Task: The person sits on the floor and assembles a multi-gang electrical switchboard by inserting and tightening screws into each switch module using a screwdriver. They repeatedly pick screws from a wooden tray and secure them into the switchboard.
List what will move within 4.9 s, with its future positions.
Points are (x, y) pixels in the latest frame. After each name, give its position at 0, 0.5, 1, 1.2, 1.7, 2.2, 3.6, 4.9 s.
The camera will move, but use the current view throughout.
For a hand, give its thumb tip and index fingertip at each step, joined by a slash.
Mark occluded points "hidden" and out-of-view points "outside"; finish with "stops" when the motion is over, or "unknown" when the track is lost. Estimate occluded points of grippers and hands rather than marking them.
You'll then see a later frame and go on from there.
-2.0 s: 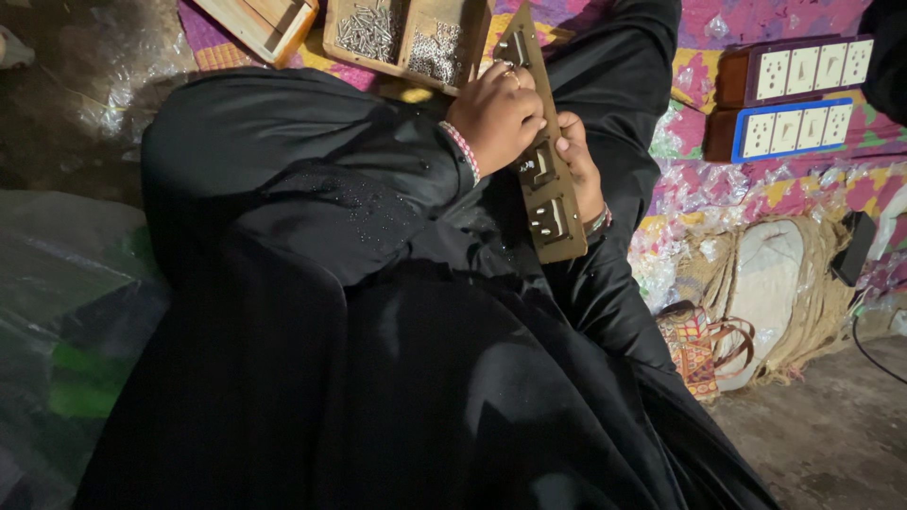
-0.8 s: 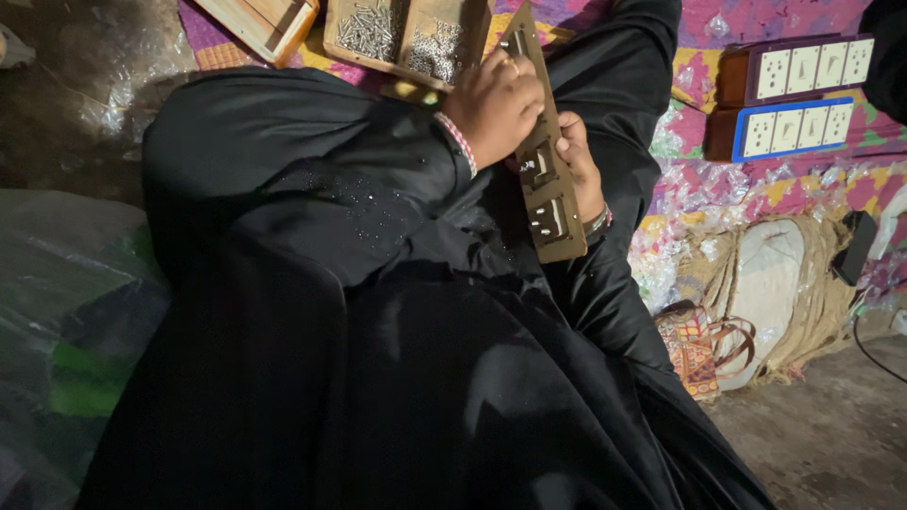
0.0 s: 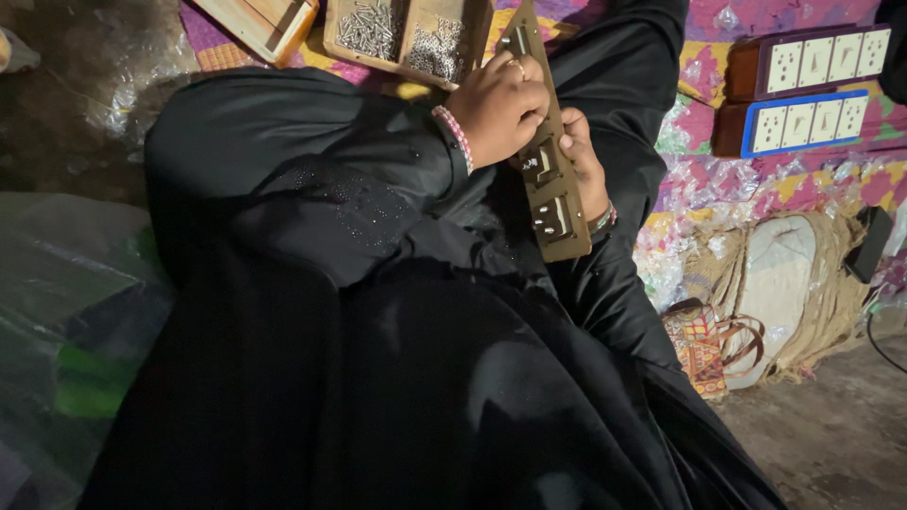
left hand: (539, 116)/(531, 113) (538, 110)/(535, 112) (538, 112)/(532, 115) (541, 118)/(534, 117) (541, 115)/(534, 117) (540, 117)/(531, 114) (527, 115)/(536, 126) (517, 83)/(525, 80)

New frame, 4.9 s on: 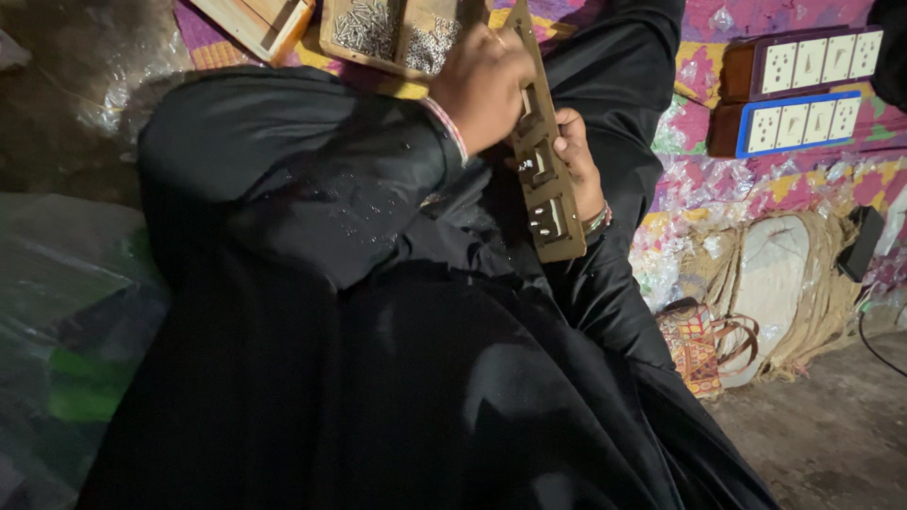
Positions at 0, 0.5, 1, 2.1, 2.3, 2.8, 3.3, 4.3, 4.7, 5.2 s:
tan four-gang switchboard plate: (539, 135) (532, 127) (526, 127) (561, 141) (570, 138) (575, 142) (573, 135) (570, 142) stops
left hand: (515, 81)/(523, 78) (507, 19)/(491, 9) (505, 8)/(503, 22) outside/(480, 17) (464, 10)/(452, 10) (436, 23)/(434, 24) (442, 33)/(436, 29) (534, 27)/(526, 25) (530, 30)/(523, 28) (531, 33)/(525, 32)
right hand: (558, 138)/(550, 119) (562, 142)/(550, 115) (538, 152)/(533, 78) (590, 109)/(539, 72) (605, 101)/(552, 61) (611, 100)/(555, 59) (614, 100)/(551, 64) (624, 94)/(545, 69) (609, 92)/(545, 64) (613, 93)/(545, 69)

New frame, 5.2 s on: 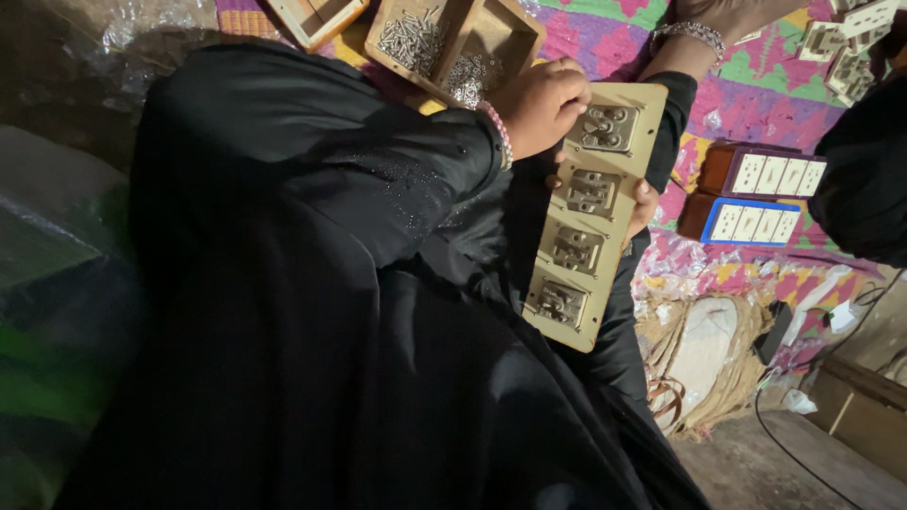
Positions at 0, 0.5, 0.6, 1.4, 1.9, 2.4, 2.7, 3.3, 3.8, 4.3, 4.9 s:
left hand: (582, 102)/(578, 100) (575, 98)/(573, 99) (575, 99)/(573, 99) (582, 106)/(580, 102) (581, 106)/(588, 97) (575, 104)/(580, 95) (561, 87)/(562, 84) (495, 89)/(489, 86) (568, 99)/(564, 96) stops

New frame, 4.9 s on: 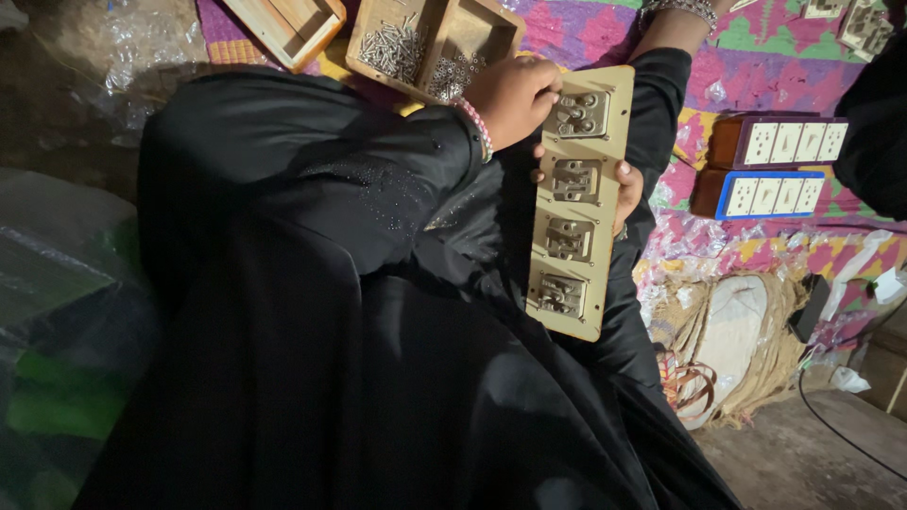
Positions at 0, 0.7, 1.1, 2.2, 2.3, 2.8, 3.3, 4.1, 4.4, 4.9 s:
tan four-gang switchboard plate: (578, 203) (577, 204) (577, 203) (574, 206) (576, 206) (574, 205) (560, 201) stops
left hand: (553, 93)/(551, 88) (550, 95)/(555, 89) (551, 95)/(553, 87) (548, 90)/(550, 78) (549, 93)/(550, 77) (547, 91)/(548, 77) (528, 94)/(547, 74) stops
right hand: (623, 163)/(563, 128) (622, 165)/(561, 128) (622, 164)/(558, 131) (620, 165)/(560, 131) (620, 166)/(560, 130) (620, 166)/(558, 130) (594, 176)/(558, 137) (581, 192)/(561, 145) (579, 191)/(557, 146) (580, 192)/(552, 155)

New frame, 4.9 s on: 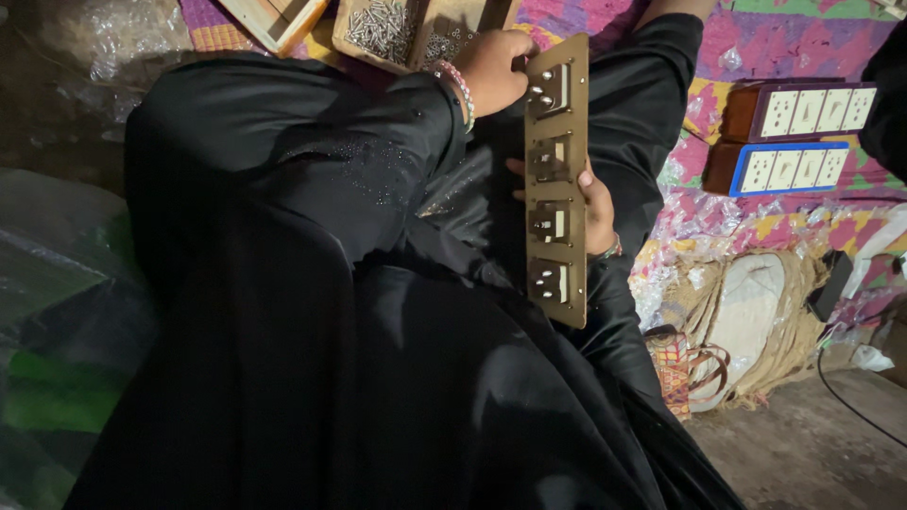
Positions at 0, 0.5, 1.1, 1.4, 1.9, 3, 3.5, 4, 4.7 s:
tan four-gang switchboard plate: (557, 183) (553, 183) (561, 177) (560, 177) (567, 173) (575, 173) stops
left hand: (521, 75)/(535, 57) (518, 79)/(531, 65) (472, 72)/(469, 59) (475, 66)/(470, 55) (534, 100)/(528, 100) (550, 108)/(544, 115) (549, 112)/(547, 110) (553, 110)/(550, 112) (545, 107)/(543, 96)
right hand: (582, 173)/(553, 136) (580, 169)/(559, 124) (593, 158)/(556, 131) (595, 158)/(544, 138) (609, 156)/(558, 131) (620, 159)/(565, 127) stops

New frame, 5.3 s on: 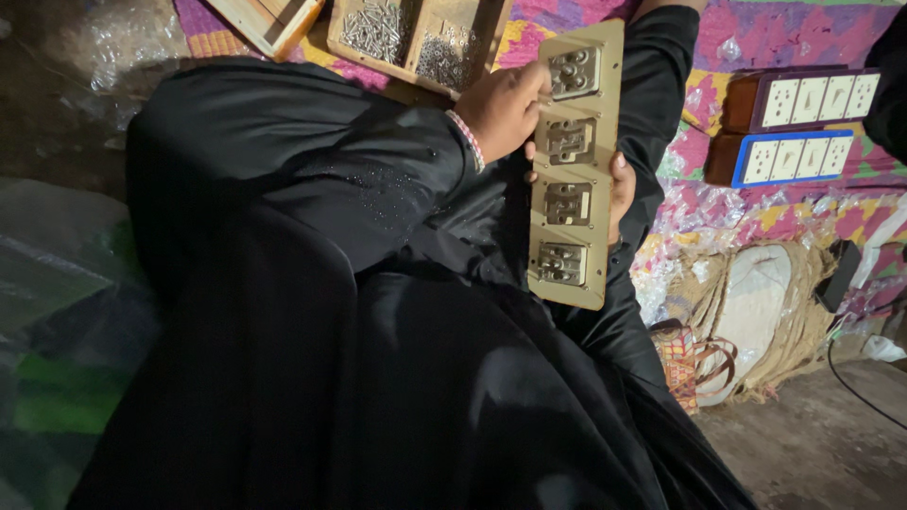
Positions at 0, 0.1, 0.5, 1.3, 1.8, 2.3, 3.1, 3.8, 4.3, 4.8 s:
left hand: (541, 98)/(538, 84) (539, 94)/(535, 75) (545, 103)/(548, 60) (539, 87)/(543, 30) (549, 96)/(552, 34) (544, 99)/(545, 38) (536, 108)/(546, 42) (459, 32)/(451, 29) (456, 34)/(451, 37) (470, 44)/(460, 40)
right hand: (621, 150)/(564, 117) (622, 151)/(567, 114) (622, 150)/(569, 113) (590, 172)/(557, 129) (601, 179)/(550, 145) (595, 182)/(547, 147) (592, 187)/(560, 140) (610, 191)/(559, 148) (613, 182)/(559, 140) (613, 180)/(563, 137)

